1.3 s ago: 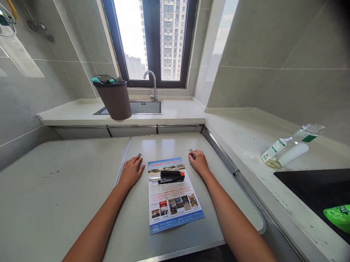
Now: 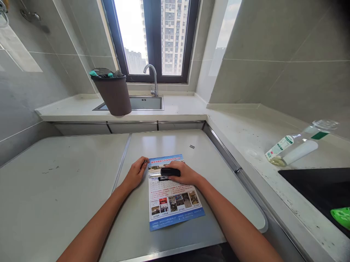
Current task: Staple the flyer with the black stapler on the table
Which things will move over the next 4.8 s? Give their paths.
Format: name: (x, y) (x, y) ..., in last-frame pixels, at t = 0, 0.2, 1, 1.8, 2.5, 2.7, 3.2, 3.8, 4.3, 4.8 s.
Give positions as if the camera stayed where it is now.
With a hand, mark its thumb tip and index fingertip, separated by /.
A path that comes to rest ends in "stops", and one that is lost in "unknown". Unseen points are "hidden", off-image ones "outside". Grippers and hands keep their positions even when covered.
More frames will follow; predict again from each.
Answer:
black stapler with red button: (171, 173) (170, 173) (171, 173) (171, 173) (171, 173) (171, 174) (171, 173) (170, 173) (166, 178) (176, 159)
left hand: (147, 162)/(150, 165) (151, 168)/(154, 171) (153, 170)/(158, 168) (157, 177)/(160, 177) (157, 177)/(159, 179) (157, 178)/(159, 179) (160, 177)/(161, 178) (152, 179)/(153, 177) (160, 181)/(156, 178) (156, 167)/(156, 160)
right hand: (170, 179)/(164, 168) (169, 179)/(164, 169) (170, 178)/(165, 169) (170, 178)/(164, 169) (170, 179)/(164, 169) (170, 178)/(164, 169) (170, 178)/(164, 169) (169, 179)/(164, 170) (163, 183)/(161, 177) (174, 162)/(173, 155)

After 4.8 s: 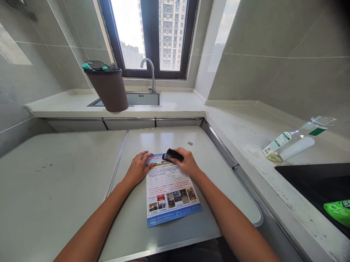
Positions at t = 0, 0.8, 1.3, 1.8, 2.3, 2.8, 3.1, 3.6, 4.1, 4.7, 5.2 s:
black stapler with red button: (173, 156) (184, 151) (182, 157) (181, 156) (181, 157) (178, 158) (175, 157) (174, 158) (172, 158) (173, 159) (181, 157)
blue and white printed flyer: (170, 188) (160, 181) (157, 182) stops
left hand: (153, 164)/(154, 157) (147, 159)/(149, 153) (147, 161)/(147, 153) stops
right hand: (172, 159)/(171, 152) (184, 152)/(181, 146) (181, 159)/(176, 153) (182, 159)/(177, 153) (180, 161)/(176, 155) (176, 161)/(171, 153) (175, 159)/(169, 153) (174, 160)/(169, 154) (174, 160)/(168, 156) (175, 162)/(168, 158) (165, 167)/(167, 157)

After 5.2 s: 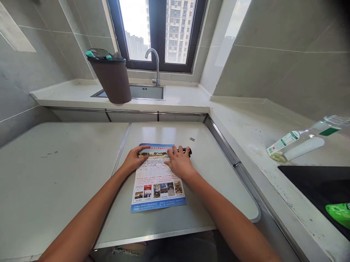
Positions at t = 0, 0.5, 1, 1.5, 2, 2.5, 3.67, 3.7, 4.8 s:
black stapler with red button: (182, 151) (176, 151) (180, 144) (155, 165) (182, 167) (199, 166) stops
blue and white printed flyer: (157, 176) (157, 176) (158, 175) (161, 178) (186, 179) (201, 177) stops
left hand: (150, 156)/(150, 148) (149, 156)/(150, 147) (148, 155)/(150, 148) (146, 154)/(151, 148) (144, 149)/(144, 145) (118, 140)/(117, 152) (120, 142)/(116, 154) stops
right hand: (166, 160)/(168, 151) (178, 155)/(173, 148) (184, 149)/(180, 142) (157, 169)/(153, 161) (186, 170)/(179, 161) (200, 161)/(195, 157) (195, 146)/(194, 145) (195, 146)/(194, 145) (191, 150)/(189, 146)

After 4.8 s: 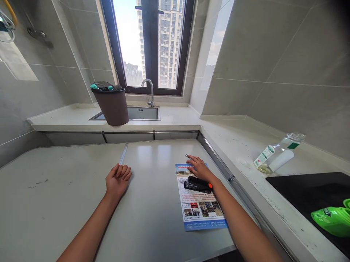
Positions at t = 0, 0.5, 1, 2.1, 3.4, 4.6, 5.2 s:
black stapler with red button: (199, 185) (193, 186) (138, 192) (132, 192) (132, 192) (166, 183) (165, 183)
blue and white printed flyer: (199, 196) (192, 197) (140, 205) (133, 204) (133, 204) (171, 194) (170, 196)
pair of staple strips: (188, 156) hidden hidden (138, 159) stops
left hand: (121, 164)/(116, 177) (121, 165)/(115, 177) (106, 166)/(102, 180) (105, 167)/(101, 179) (103, 166)/(100, 179) (146, 180)/(139, 187) (153, 194)/(157, 183)
right hand: (188, 167)/(186, 164) (182, 168)/(179, 161) (134, 172)/(134, 165) (177, 159)/(176, 163) (180, 167)/(180, 170) (167, 188)/(164, 179) (166, 188)/(162, 178)

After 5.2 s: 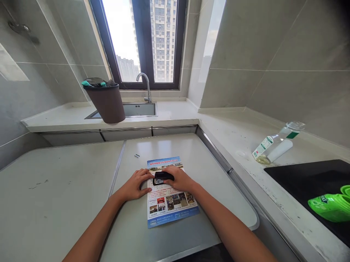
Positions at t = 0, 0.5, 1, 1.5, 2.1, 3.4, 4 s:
black stapler with red button: (164, 178) (166, 177) (165, 177) (165, 177) (163, 168) (170, 172) (170, 176)
left hand: (152, 189)/(155, 178) (152, 183)/(155, 179) (153, 185)/(155, 179) (153, 185)/(155, 179) (142, 164)/(148, 165) (141, 166)/(142, 162) (155, 187)/(151, 171)
right hand: (165, 183)/(161, 173) (177, 174)/(169, 173) (174, 175)/(168, 174) (168, 178)/(163, 172) (170, 171)/(161, 168) (172, 177)/(167, 168) (157, 187)/(154, 183)

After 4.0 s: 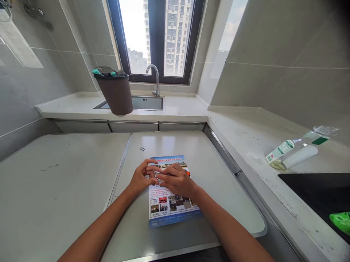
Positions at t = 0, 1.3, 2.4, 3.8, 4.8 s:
left hand: (160, 181)/(157, 165) (145, 161)/(144, 160) (153, 163)/(154, 160) (161, 172)/(163, 170) (161, 176)/(166, 172)
right hand: (162, 182)/(159, 177) (197, 156)/(193, 153) (186, 157)/(183, 157) stops

